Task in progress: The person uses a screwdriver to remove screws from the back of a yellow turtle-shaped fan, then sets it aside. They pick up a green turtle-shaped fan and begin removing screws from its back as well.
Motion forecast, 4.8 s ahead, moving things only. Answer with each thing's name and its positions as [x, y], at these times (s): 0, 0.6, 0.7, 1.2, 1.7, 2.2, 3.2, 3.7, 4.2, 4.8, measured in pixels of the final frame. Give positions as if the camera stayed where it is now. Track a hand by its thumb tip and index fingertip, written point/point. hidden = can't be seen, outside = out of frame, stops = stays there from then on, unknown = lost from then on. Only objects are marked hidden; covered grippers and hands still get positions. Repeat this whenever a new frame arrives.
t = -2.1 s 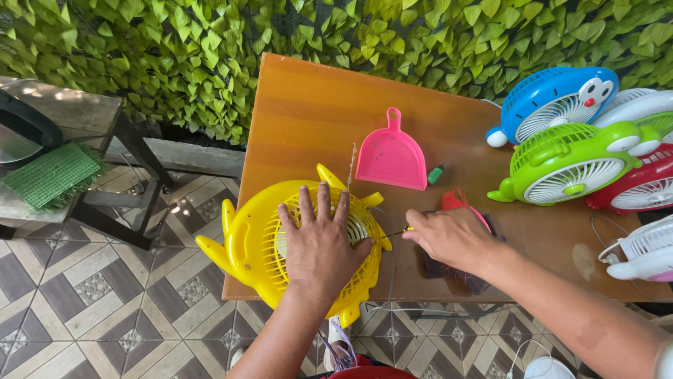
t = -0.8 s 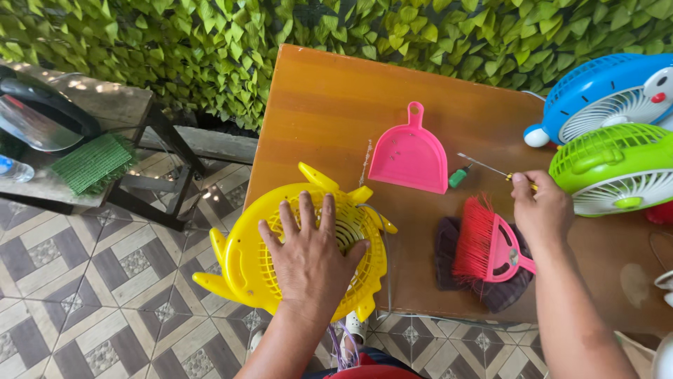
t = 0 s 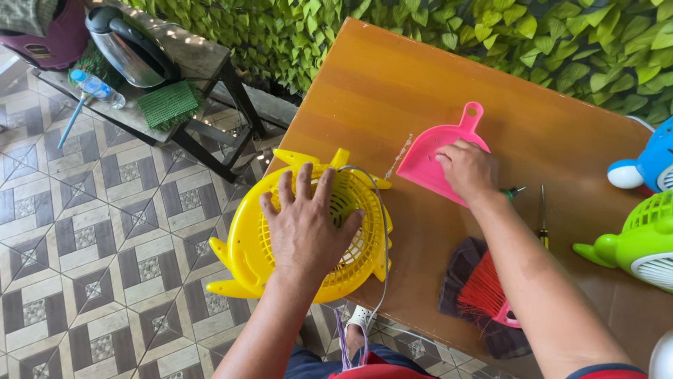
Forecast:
yellow plastic fan: [308, 234] [301, 230] [299, 229] [297, 229] [304, 229] [298, 229] [295, 231] [294, 229] stops
long screwdriver with yellow and black handle: [544, 223] [544, 223] [544, 223] [544, 223] [544, 223] [544, 223] [503, 219] [394, 226] [379, 226] [355, 223]
left hand: [359, 216]/[325, 169] [354, 224]/[323, 172] stops
right hand: [436, 157]/[436, 154] [391, 225]/[392, 219] [390, 225]/[391, 219] [493, 207]/[499, 198] [405, 255]/[426, 213] [438, 241]/[449, 210] [529, 229]/[538, 219] [425, 237]/[426, 224] [413, 239]/[411, 228] [389, 225]/[389, 209]

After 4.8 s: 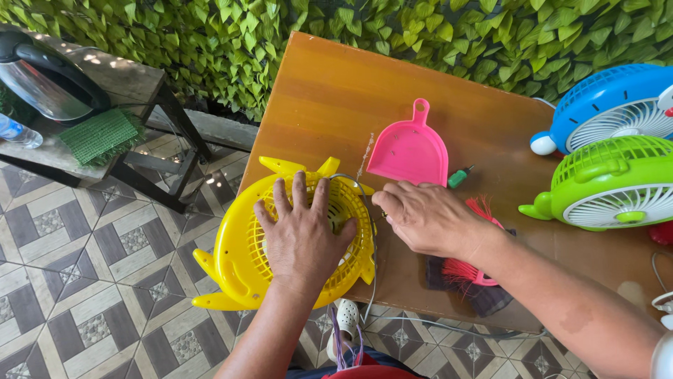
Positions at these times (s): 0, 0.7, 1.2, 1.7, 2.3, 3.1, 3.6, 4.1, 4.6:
right hand: [388, 217]/[387, 202] [386, 218]/[402, 202] [392, 215]/[413, 201] [395, 217]/[411, 204] [390, 221]/[409, 208] [391, 218]/[399, 205] [391, 219]/[410, 206] [394, 217]/[402, 198] [395, 215]/[396, 206]

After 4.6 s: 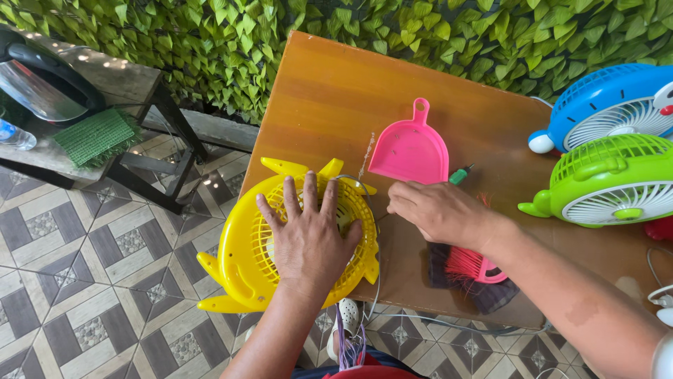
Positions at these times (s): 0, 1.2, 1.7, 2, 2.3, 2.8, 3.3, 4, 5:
yellow plastic fan: [299, 243] [298, 243] [314, 248] [320, 247] [317, 247] [303, 240] stops
long screwdriver with yellow and black handle: [386, 215] [408, 209] [421, 216] stops
left hand: [360, 223]/[329, 178] [359, 227]/[330, 177] [369, 226]/[338, 182] [374, 225]/[341, 181] [370, 224]/[340, 181] [360, 224]/[329, 180] [359, 225]/[330, 180] [359, 225]/[331, 180] [363, 237]/[344, 187]
right hand: [398, 218]/[399, 209] [413, 207]/[430, 205] [424, 181]/[427, 178] [402, 152]/[404, 150] [404, 155]/[408, 155] [406, 247]/[400, 243] [382, 272]/[380, 265] [382, 274]/[380, 266] [432, 222]/[436, 212]

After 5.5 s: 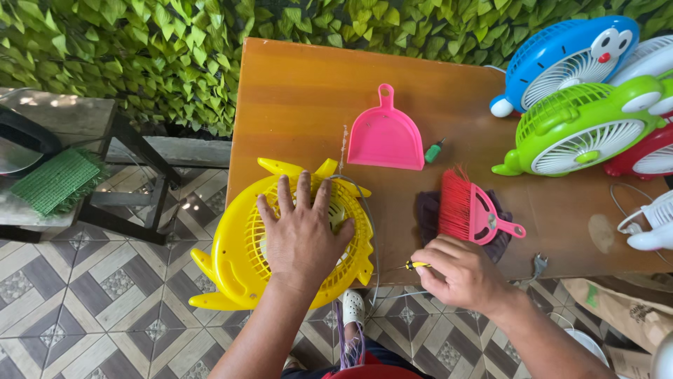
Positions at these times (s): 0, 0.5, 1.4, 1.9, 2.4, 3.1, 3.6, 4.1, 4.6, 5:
long screwdriver with yellow and black handle: [407, 265] [395, 263] [386, 268] [377, 266] [385, 262] [380, 269] [384, 268] [382, 271] [389, 266] [382, 271]
right hand: [421, 269]/[418, 259] [407, 266]/[403, 257] [390, 279]/[385, 263] [383, 277]/[385, 257] [386, 274]/[394, 256] [383, 278]/[399, 262] [382, 275]/[398, 260] [385, 281]/[395, 265] [391, 280]/[401, 262] [395, 279]/[398, 266]

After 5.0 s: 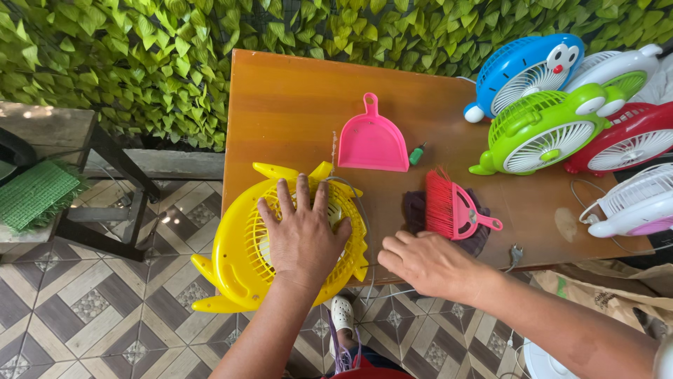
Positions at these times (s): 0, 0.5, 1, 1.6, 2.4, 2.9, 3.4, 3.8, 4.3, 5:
yellow plastic fan: [289, 243] [289, 242] [286, 242] [286, 243] [288, 244] [291, 243] [309, 240] [327, 245] [322, 244] [293, 248]
long screwdriver with yellow and black handle: [379, 263] [380, 261] [380, 259] [376, 264] [378, 260] [385, 262] [416, 146] [365, 120] [401, 130] [374, 262]
left hand: [348, 219]/[319, 179] [348, 221]/[319, 179] [346, 219]/[317, 178] [347, 220]/[318, 178] [349, 219]/[319, 177] [350, 220]/[320, 179] [342, 206]/[296, 173] [333, 214]/[293, 191] [340, 207]/[303, 183] [319, 210]/[300, 181]
right hand: [391, 269]/[394, 256] [384, 266]/[399, 249] [383, 268]/[389, 251] [383, 270]/[391, 259] [386, 266]/[394, 255] [388, 263]/[399, 263] [412, 157]/[414, 151] [367, 128]/[370, 123] [393, 143]/[390, 142] [362, 272]/[357, 271]

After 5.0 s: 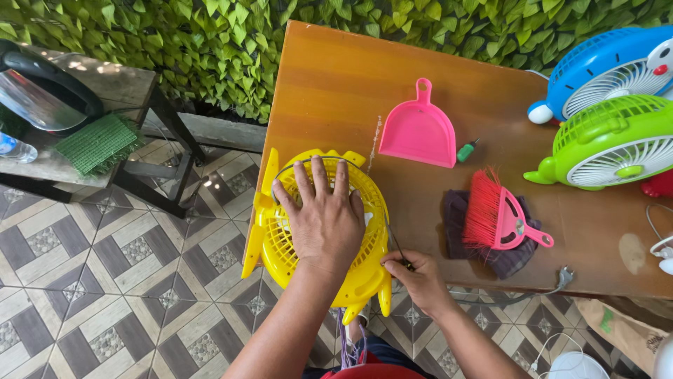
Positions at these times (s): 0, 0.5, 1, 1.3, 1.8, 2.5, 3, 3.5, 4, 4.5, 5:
yellow plastic fan: [322, 230] [322, 230] [321, 230] [319, 230] [313, 229] [318, 231] [317, 231] [320, 229] [329, 224] [317, 236] [303, 227]
long screwdriver with yellow and black handle: [402, 256] [408, 249] [416, 258] [401, 260] [387, 265] [391, 254] [395, 259] [392, 267] [386, 270] [388, 280] [377, 278]
left hand: [353, 193]/[336, 160] [353, 193]/[335, 160] [351, 192]/[332, 161] [349, 192]/[330, 160] [347, 191]/[328, 158] [348, 193]/[329, 160] [348, 193]/[329, 160] [362, 210]/[339, 160] [364, 214]/[351, 161] [364, 212]/[349, 164] [356, 209]/[338, 164]
right hand: [388, 264]/[382, 262] [408, 259]/[404, 244] [434, 268]/[430, 259] [427, 273]/[423, 267] [400, 277]/[361, 262] [403, 268]/[367, 253] [402, 271]/[416, 252] [403, 279]/[410, 263] [398, 285]/[411, 269] [400, 289]/[406, 272] [383, 292]/[404, 280]

